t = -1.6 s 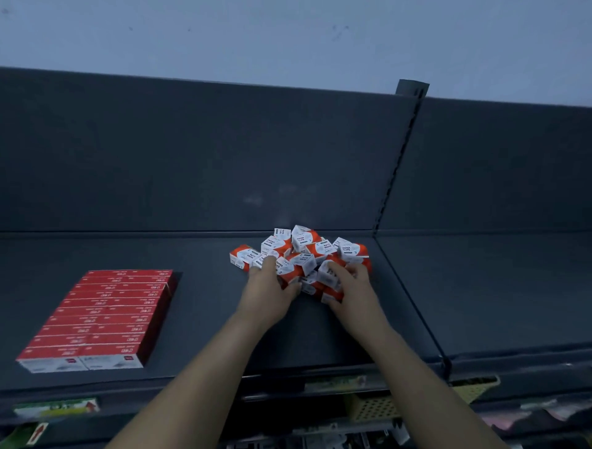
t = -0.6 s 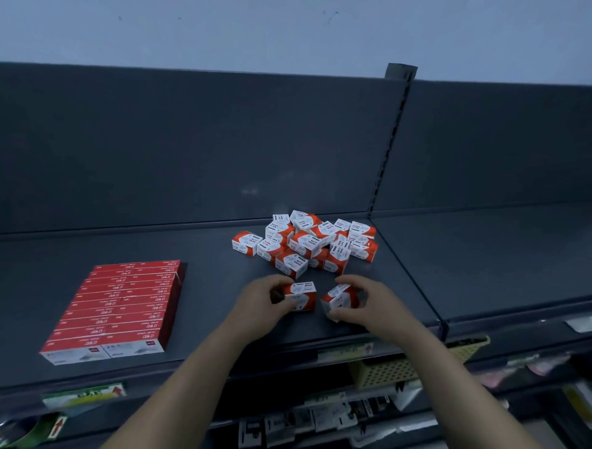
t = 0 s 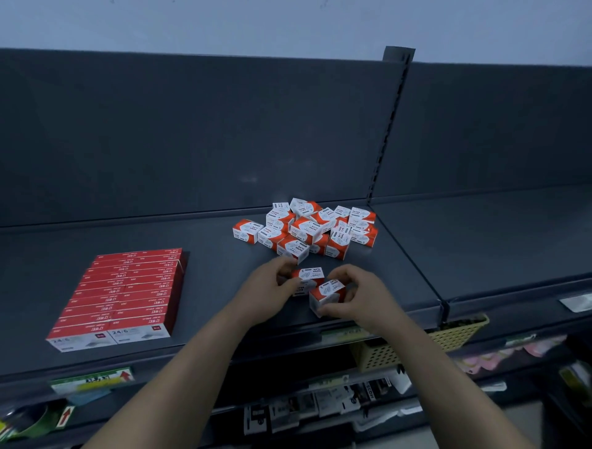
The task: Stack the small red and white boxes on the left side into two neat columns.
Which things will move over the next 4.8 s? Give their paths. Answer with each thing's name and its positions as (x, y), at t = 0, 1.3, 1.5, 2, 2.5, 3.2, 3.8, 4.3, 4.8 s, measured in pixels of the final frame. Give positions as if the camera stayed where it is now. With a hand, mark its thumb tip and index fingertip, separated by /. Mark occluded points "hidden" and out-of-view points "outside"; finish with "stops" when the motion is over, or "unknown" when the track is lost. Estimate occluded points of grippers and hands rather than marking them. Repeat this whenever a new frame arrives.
small red and white paper clip box: (327, 296) (318, 297) (318, 297) (318, 297) (318, 297) (318, 297) (318, 297) (318, 297) (319, 304)
small red and white paper clip box: (293, 249) (294, 246) (296, 253) (298, 262) (304, 261) (310, 266) (310, 266) (310, 266) (310, 272)
small red and white paper clip box: (305, 231) (306, 228) (318, 228) (332, 239) (336, 244) (301, 249) (297, 250) (303, 255) (306, 259)
left hand: (300, 276)/(300, 259) (307, 250)/(283, 239) (306, 263)/(290, 250) (304, 259)/(302, 237) (308, 264)/(311, 244) (298, 245)/(300, 236) (305, 237)/(293, 246) (296, 240)/(293, 262) (294, 266)/(302, 262)
right hand: (318, 313)/(326, 283) (305, 232)/(321, 228) (321, 233)/(332, 222) (341, 248)/(347, 230) (345, 247)/(349, 230) (313, 246)/(304, 238) (321, 246)/(309, 245) (321, 246)/(308, 243) (324, 261)/(316, 244)

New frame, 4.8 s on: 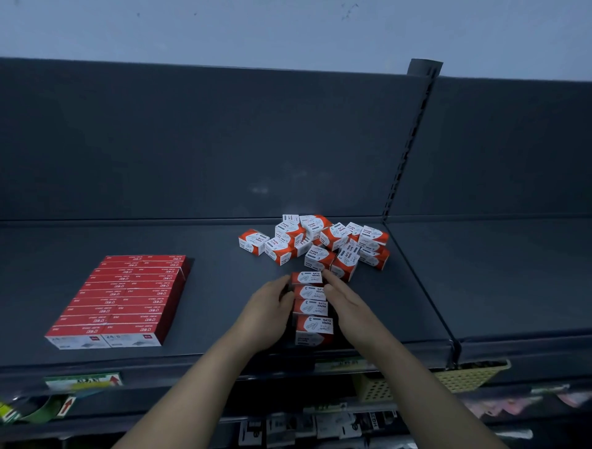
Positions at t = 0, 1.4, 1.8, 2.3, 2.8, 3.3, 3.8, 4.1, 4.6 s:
small red and white paper clip box: (345, 264) (374, 266) (382, 284) (366, 317) (359, 324) (356, 326) (352, 331) stops
small red and white paper clip box: (319, 258) (332, 263) (357, 274) (352, 297) (351, 303) (347, 305) (350, 310) stops
left hand: (293, 286)/(302, 281) (333, 274)/(323, 255) (358, 275)/(353, 266) (352, 286)/(348, 277) (328, 344)/(310, 268) (323, 350)/(311, 286) (324, 343)/(301, 265) (325, 322)/(307, 267) (337, 228)/(330, 226)
right hand: (325, 284)/(318, 264) (371, 284)/(373, 253) (385, 290)/(378, 267) (367, 327)/(366, 304) (357, 336)/(348, 295) (358, 340)/(351, 290) (355, 348)/(344, 306) (356, 338)/(352, 284) (386, 239)/(387, 239)

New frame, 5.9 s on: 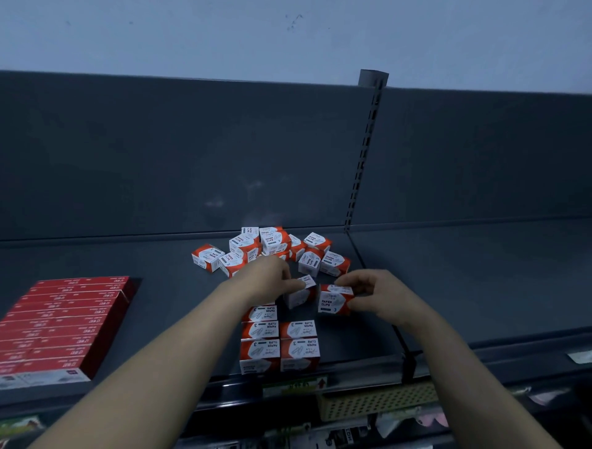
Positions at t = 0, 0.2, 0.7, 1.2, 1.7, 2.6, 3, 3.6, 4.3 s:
small red and white paper clip box: (335, 299) (324, 304) (304, 308) (294, 312) stops
small red and white paper clip box: (310, 262) (310, 262) (310, 262) (310, 262) (310, 262) (286, 261) (258, 283) (265, 287) (261, 288)
small red and white paper clip box: (335, 264) (335, 264) (335, 264) (335, 264) (334, 264) (330, 273) (296, 280) (301, 275) (258, 274)
left hand: (305, 281)/(290, 287) (303, 282)/(301, 280) (275, 271)/(280, 265) (263, 293)/(265, 296) (284, 257)/(280, 264) (286, 256)/(290, 244) (257, 281)/(265, 279) (259, 281)/(262, 279) (238, 265)/(237, 274)
right hand: (344, 307)/(336, 287) (335, 313)/(324, 292) (324, 302)/(315, 270) (302, 296)/(296, 293) (343, 264)/(345, 253) (332, 278)/(331, 259) (297, 280)/(294, 270) (306, 268)/(307, 266) (262, 269)/(254, 267)

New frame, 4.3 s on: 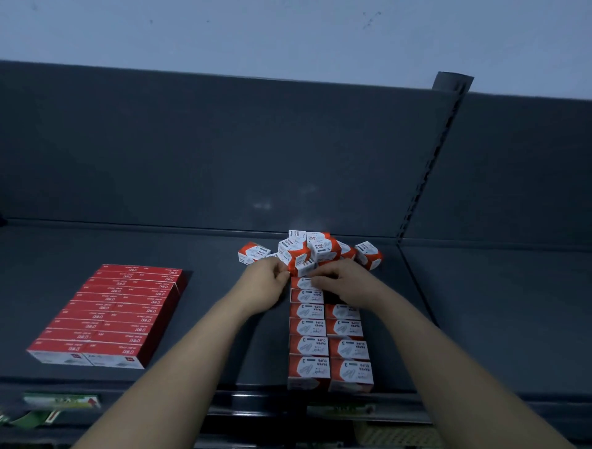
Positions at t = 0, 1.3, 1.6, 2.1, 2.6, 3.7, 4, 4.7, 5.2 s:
small red and white paper clip box: (343, 251) (375, 260) (386, 276) (364, 286) (371, 285) (341, 298) stops
small red and white paper clip box: (323, 246) (337, 263) (347, 285) (335, 286) stops
small red and white paper clip box: hidden hidden hidden hidden hidden (307, 263) (306, 263) (308, 241) (316, 292)
small red and white paper clip box: (368, 255) (368, 255) (368, 255) (368, 255) (368, 255) (368, 255) (368, 251) (373, 252) (379, 281)
left hand: (287, 271)/(285, 279) (342, 260)/(327, 254) (352, 284)/(345, 278) (329, 270)/(325, 272) (346, 280)/(344, 274) (305, 263)/(301, 264) (310, 260)/(296, 251) (316, 257)/(308, 230) (308, 298)/(345, 259)
right hand: (311, 278)/(303, 275) (378, 264)/(371, 247) (388, 276)/(384, 260) (368, 286)/(364, 266) (376, 287)/(372, 267) (356, 272)/(348, 257) (365, 253)/(369, 239) (374, 261)/(378, 245) (382, 296)/(381, 271)

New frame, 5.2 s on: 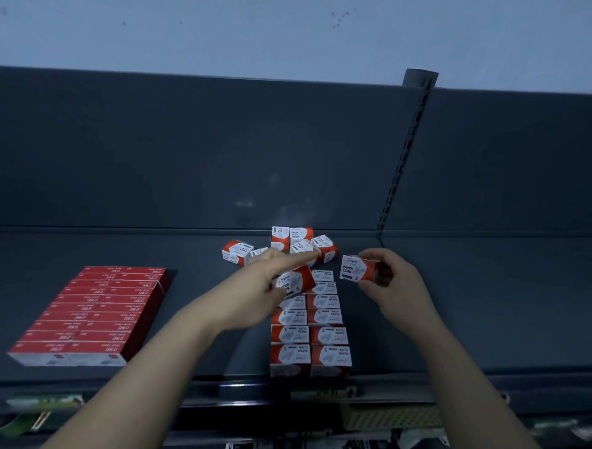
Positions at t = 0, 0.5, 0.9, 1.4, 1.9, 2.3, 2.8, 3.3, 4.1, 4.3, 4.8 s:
small red and white paper clip box: (294, 281) (294, 343) (290, 341) stops
small red and white paper clip box: (357, 269) (345, 300) (324, 303) (293, 307) (290, 314) stops
small red and white paper clip box: (324, 247) (324, 247) (324, 247) (324, 247) (324, 247) (324, 247) (325, 245) (341, 267) (369, 343) (359, 344) (335, 343)
small red and white paper clip box: (259, 254) (259, 254) (259, 254) (259, 254) (259, 254) (267, 259) (267, 256) (288, 249) (332, 317) (332, 319) (334, 312)
left hand: (287, 287)/(320, 248) (283, 354)/(291, 328) (281, 356)/(287, 327) (284, 353)/(282, 322) (255, 286)/(255, 279) (271, 259)/(265, 240) (272, 261)/(269, 238) (296, 265)/(272, 244) (341, 318)/(331, 311) (338, 320)/(331, 314) (329, 308)/(335, 303)
right hand: (359, 283)/(357, 259) (348, 309)/(344, 287) (335, 305)/(325, 287) (308, 312)/(290, 300) (314, 288)/(303, 276) (333, 251)/(329, 249) (323, 249)/(329, 249) (343, 275)/(344, 256) (370, 355)/(374, 335) (362, 357)/(368, 338) (345, 352)/(344, 336)

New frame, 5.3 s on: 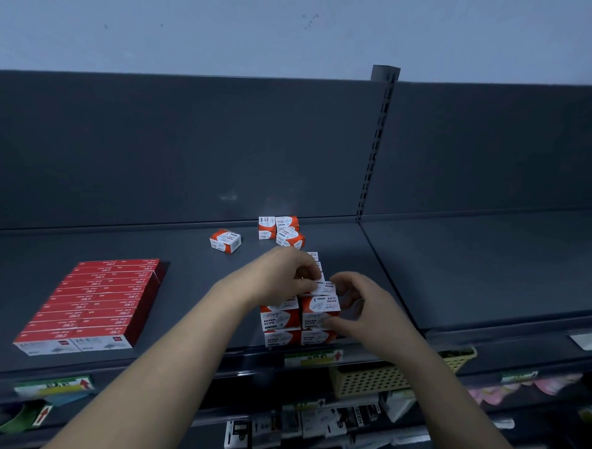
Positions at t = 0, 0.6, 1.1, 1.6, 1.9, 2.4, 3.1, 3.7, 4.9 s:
small red and white paper clip box: (267, 228) (267, 228) (269, 226) (271, 233) (261, 221) (268, 247) (284, 273) stops
small red and white paper clip box: (290, 238) (290, 238) (290, 235) (322, 237) (329, 231) (317, 268) (314, 274) stops
small red and white paper clip box: (226, 241) (226, 241) (226, 241) (226, 241) (226, 241) (226, 241) (226, 241) hidden (246, 226)
left hand: (315, 282)/(320, 277) (260, 232)/(261, 238) (269, 230)/(267, 219) (279, 240)/(267, 221) (268, 231)/(269, 202) (273, 234)/(273, 228) (281, 267)/(284, 263) (253, 234)/(256, 235) (245, 239)/(246, 205)
right hand: (319, 318)/(327, 279) (328, 244)/(332, 231) (289, 242)/(303, 247) (326, 248)/(321, 229) (332, 234)/(325, 224) (319, 269)/(308, 263) (319, 268)/(309, 268) (317, 236)/(311, 229) (286, 233)/(286, 224)

